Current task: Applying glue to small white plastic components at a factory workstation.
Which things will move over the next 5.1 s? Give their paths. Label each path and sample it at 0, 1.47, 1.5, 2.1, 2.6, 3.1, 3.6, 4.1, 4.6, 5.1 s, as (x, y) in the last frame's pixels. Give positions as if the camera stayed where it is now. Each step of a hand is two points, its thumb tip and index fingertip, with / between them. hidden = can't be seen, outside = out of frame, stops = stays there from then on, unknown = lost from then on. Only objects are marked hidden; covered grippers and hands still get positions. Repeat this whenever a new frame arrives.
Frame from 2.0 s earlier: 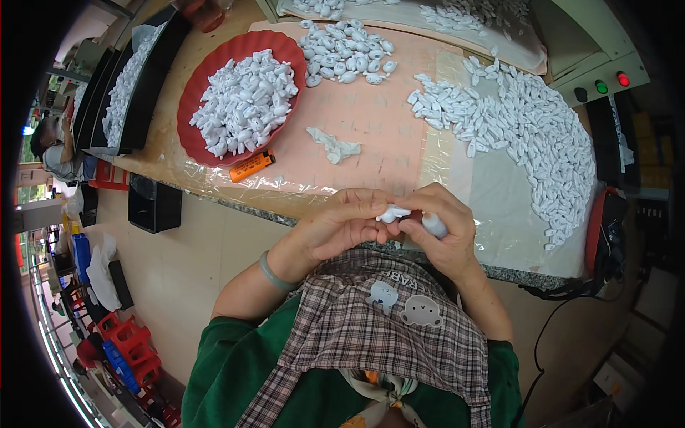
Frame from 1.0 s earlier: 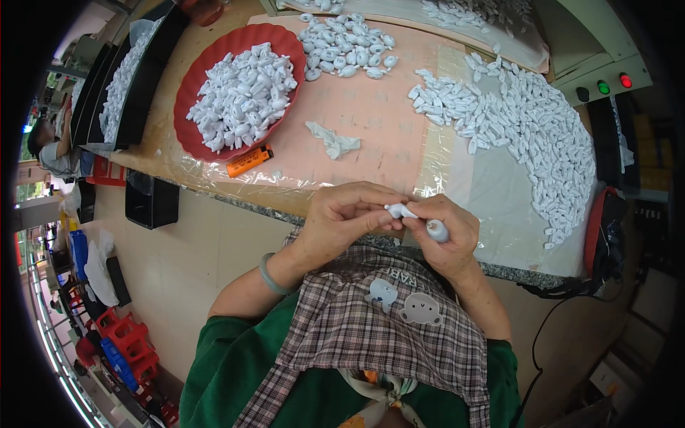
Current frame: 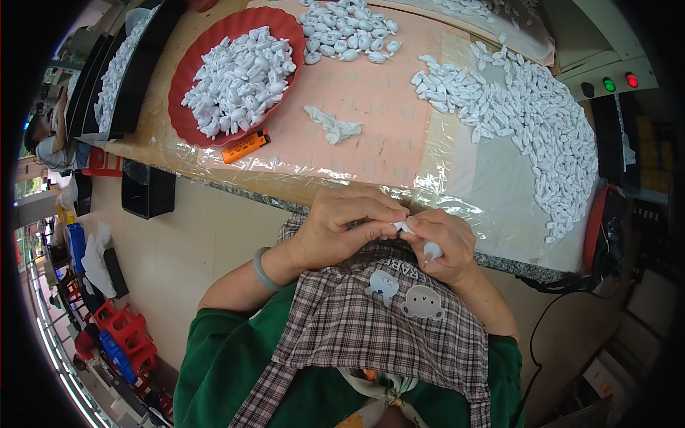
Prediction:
small translucent glue bottle: (432, 250) (437, 257) (437, 257) (431, 252) (441, 215) (440, 226) (438, 228) (452, 217) (446, 215) (446, 217)
white plastic two-part figure: (401, 226) (405, 233) (405, 233) (401, 223) (400, 207) (394, 212) (394, 213) (390, 202) (374, 188) (289, 112)
right hand: (400, 230)/(410, 219) (406, 236)/(414, 230) (406, 236)/(414, 229) (402, 229)/(413, 220) (409, 211)/(411, 202) (405, 223)/(410, 214) (402, 225)/(410, 216) (422, 207)/(425, 202) stops

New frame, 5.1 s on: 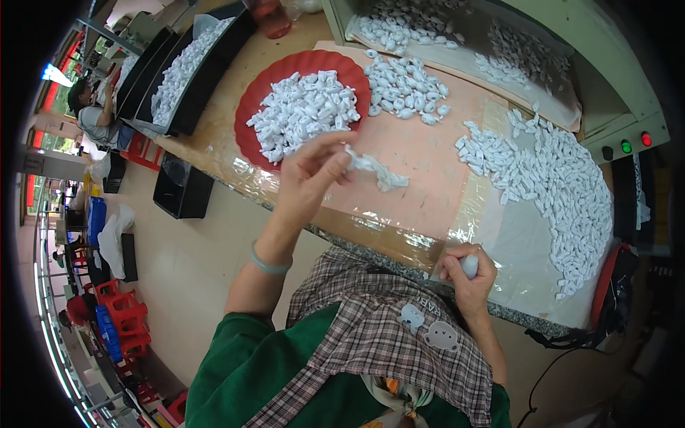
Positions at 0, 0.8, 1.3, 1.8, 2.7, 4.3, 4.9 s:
small translucent glue bottle: (469, 266) (461, 266) (460, 263) (463, 264) (509, 259) (499, 268) (493, 273)
rounded white plastic part: (429, 119) (429, 119) (439, 144) (450, 173) (445, 235) (444, 246) (440, 239)
left hand: (350, 158)/(356, 139) (409, 112)/(417, 88) (426, 124)/(433, 115) (440, 171)/(445, 163) (434, 234)/(446, 223) (434, 244)/(445, 235) (433, 240)/(440, 230)
right hand: (448, 256)/(450, 254) (440, 256)/(443, 254) (437, 256)/(440, 253) (438, 257)/(442, 254) (501, 265)/(521, 235) (504, 277)/(514, 250) (491, 287)/(510, 259)

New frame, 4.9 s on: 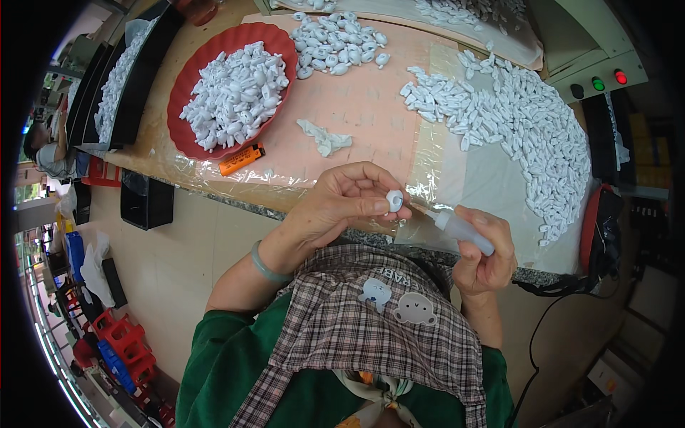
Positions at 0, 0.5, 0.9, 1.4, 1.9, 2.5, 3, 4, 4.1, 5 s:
small translucent glue bottle: (462, 231) (456, 234) (459, 230) (481, 207) (485, 159) (454, 200) (443, 218) (438, 231) stops
rounded white plastic part: (394, 200) (392, 194) (397, 199) (382, 188) (381, 186) (390, 190) (395, 204) (393, 217) stops
elongated white plastic part: hidden hidden hidden hidden (467, 141) (418, 195) (407, 209) (403, 221) stops
left hand: (388, 202)/(395, 189) (387, 198)/(393, 182) (390, 200)/(399, 187) (378, 194)/(387, 167) (373, 193)/(385, 167) (384, 198)/(394, 178) (391, 212)/(400, 192) (389, 226)/(397, 208) (390, 225)/(397, 207) unknown
right hand: (463, 247)/(481, 213) (454, 247)/(470, 216) (460, 241)/(473, 211) (469, 210)/(486, 190) (473, 154)/(480, 145) (422, 201)/(430, 188) (409, 213)/(415, 206) (406, 225)/(413, 221) stops

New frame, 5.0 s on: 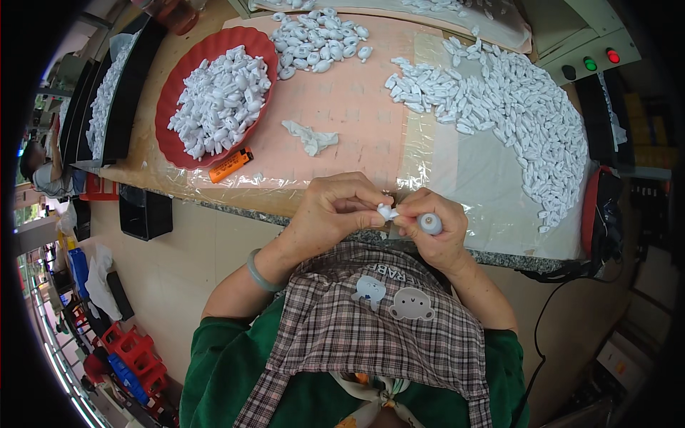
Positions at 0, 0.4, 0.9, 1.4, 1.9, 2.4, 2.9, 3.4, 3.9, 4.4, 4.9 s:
small translucent glue bottle: (429, 224) (433, 225) (436, 216) (437, 217) (434, 216) (441, 210) (471, 201) (472, 212) (467, 211) (470, 216) (458, 224)
rounded white plastic part: (385, 211) (384, 209) (369, 194) hidden hidden hidden hidden hidden hidden hidden hidden
elongated white plastic part: (393, 214) (395, 213) (385, 195) hidden hidden hidden hidden hidden hidden hidden hidden
rounded white plastic part: (322, 65) (322, 65) (322, 65) (322, 65) (350, 94) (379, 127) (392, 186) (390, 191) (392, 193) (393, 199) (384, 190)
right hand: (395, 221)/(404, 214) (399, 217)/(407, 207) (402, 217)/(411, 196) (408, 211)/(413, 200) (405, 209)/(411, 199) (420, 208)/(431, 179) (463, 212)/(477, 174) (480, 222)/(489, 177) (471, 220)/(479, 182) (471, 227)/(483, 190) (455, 238)/(476, 202)

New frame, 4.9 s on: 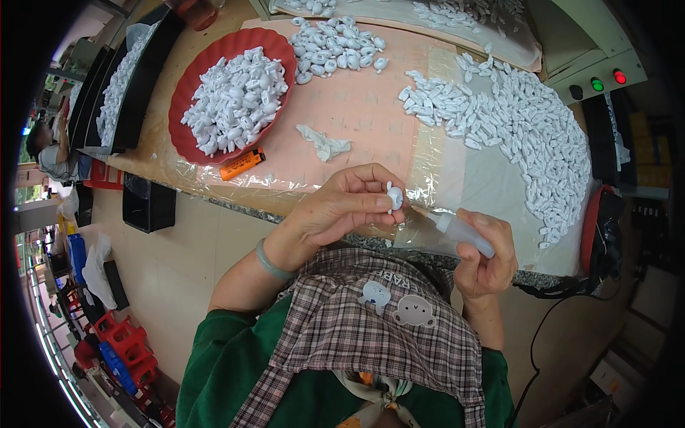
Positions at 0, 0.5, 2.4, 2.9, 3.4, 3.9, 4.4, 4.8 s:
small translucent glue bottle: (463, 233) (477, 219) (444, 230) (441, 245) (440, 244) (439, 234) (445, 219) (446, 221)
rounded white plastic part: (394, 197) (398, 194) (397, 215) (395, 230) (395, 230) (395, 214) (372, 189) hidden
elongated white plastic part: hidden hidden (407, 220) (404, 236) (404, 234) (404, 220) (387, 196) hidden
left hand: (387, 199)/(398, 189) (388, 198)/(399, 186) (393, 228)/(400, 206) (391, 242)/(400, 221) (392, 242)/(398, 221) (391, 227)/(399, 206) (369, 199)/(375, 178) (243, 102)/(243, 72)
right hand: (459, 246)/(481, 213) (470, 228)/(487, 200) (410, 224)/(416, 217) (405, 240)/(414, 234) (406, 239)/(413, 233) (406, 224)/(413, 217) (417, 213)/(422, 197) (423, 211)/(426, 203)

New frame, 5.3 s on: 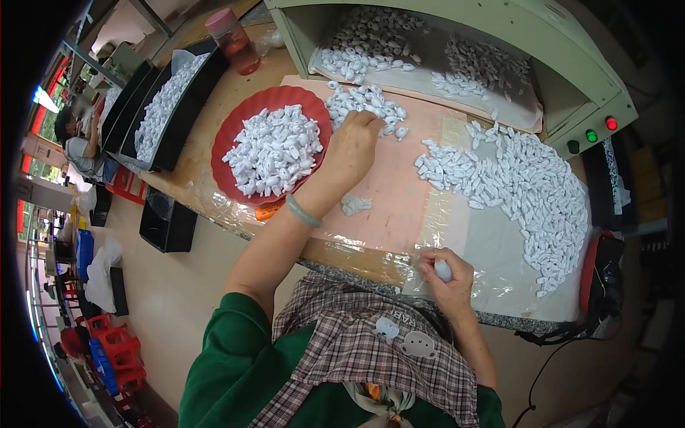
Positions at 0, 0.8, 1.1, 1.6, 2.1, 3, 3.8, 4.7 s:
small translucent glue bottle: (442, 270) (446, 269) (456, 263) (478, 265) (480, 266) (470, 276) (468, 279) (459, 280)
rounded white plastic part: hidden (388, 151) (409, 228) (410, 248) (413, 249) (412, 253) (412, 262) (409, 251)
left hand: (371, 134)/(380, 123) (382, 156)/(390, 146) (405, 233)/(415, 218) (405, 250)/(417, 237) (407, 252)/(420, 238) (402, 256)/(417, 242) (404, 260)/(420, 252) (403, 255)/(412, 244)
right hand: (423, 263)/(426, 255) (425, 267)/(432, 251) (450, 263)/(455, 246) (476, 269)/(490, 240) (485, 271)/(493, 244) (471, 283)/(485, 253) (468, 287)/(481, 259) (455, 289)/(474, 264)

